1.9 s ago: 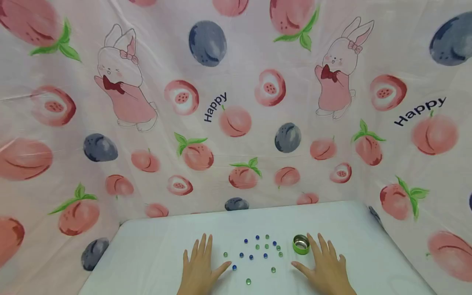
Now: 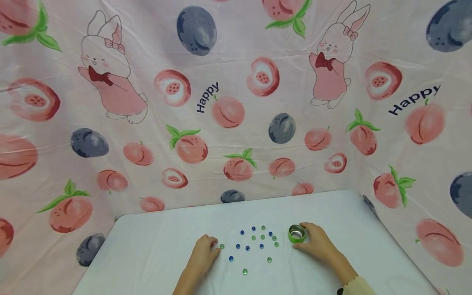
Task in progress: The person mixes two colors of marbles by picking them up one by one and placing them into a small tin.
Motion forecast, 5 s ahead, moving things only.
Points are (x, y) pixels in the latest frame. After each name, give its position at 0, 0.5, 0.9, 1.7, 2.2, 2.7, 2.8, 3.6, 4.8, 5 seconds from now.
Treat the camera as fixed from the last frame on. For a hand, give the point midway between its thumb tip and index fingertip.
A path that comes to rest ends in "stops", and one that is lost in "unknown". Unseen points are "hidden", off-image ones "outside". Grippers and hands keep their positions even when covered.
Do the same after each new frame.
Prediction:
green glass marble: (222, 246) (222, 245) (222, 244) (226, 240) (243, 235) (262, 234) (265, 233) (280, 229) (290, 230) (291, 231)
left hand: (211, 244) (216, 244) (216, 244) (220, 240) (237, 236) (255, 235) (258, 234) (273, 230) (283, 229) (283, 230)

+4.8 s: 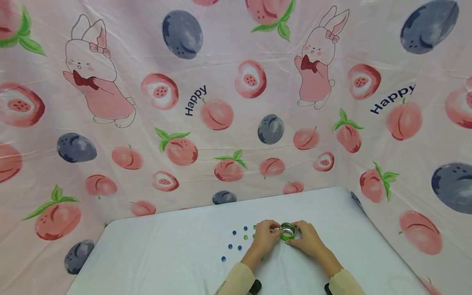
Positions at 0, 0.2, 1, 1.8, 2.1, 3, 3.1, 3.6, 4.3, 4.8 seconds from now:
left hand: (274, 228) (274, 228) (269, 228) (258, 227) (252, 224) (235, 224) (234, 224) (228, 227) (227, 231) (227, 232)

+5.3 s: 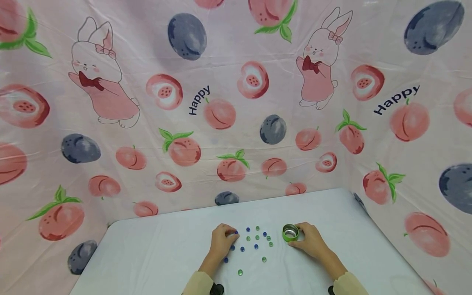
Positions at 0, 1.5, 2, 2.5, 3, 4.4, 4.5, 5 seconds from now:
blue glass marble: (237, 232) (247, 226) (257, 226) (267, 227) (274, 227) (285, 230) (285, 231) hidden
left hand: (229, 232) (241, 225) (251, 225) (260, 227) (268, 227) (278, 230) stops

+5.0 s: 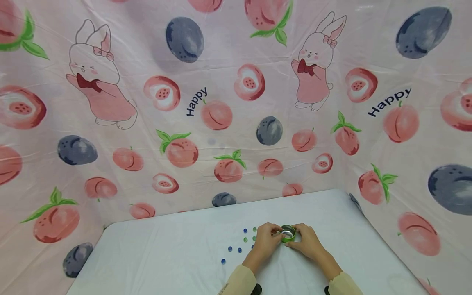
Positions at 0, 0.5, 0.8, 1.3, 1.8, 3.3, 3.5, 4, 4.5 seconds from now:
left hand: (275, 232) (273, 231) (270, 229) (263, 226) (255, 224) (238, 227) stops

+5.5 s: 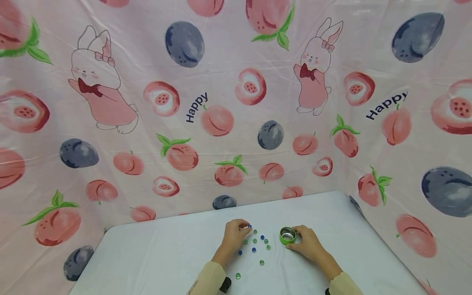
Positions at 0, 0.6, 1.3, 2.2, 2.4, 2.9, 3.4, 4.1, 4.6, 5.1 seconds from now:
blue glass marble: (249, 226) (260, 225) (276, 227) (283, 231) hidden hidden hidden hidden hidden hidden
left hand: (243, 226) (252, 224) (269, 228) (276, 232) (275, 232) (270, 231) (257, 229) (237, 232) (227, 243) (222, 254)

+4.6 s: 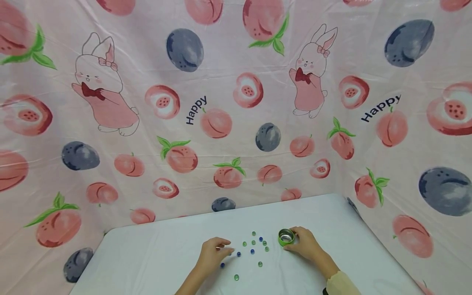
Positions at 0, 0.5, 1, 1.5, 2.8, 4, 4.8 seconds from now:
blue glass marble: (223, 265) (223, 265) (223, 265) (223, 262) (247, 238) (276, 233) (282, 233)
left hand: (225, 244) (221, 256) (217, 263) (217, 262) (241, 238) (269, 233) (274, 232)

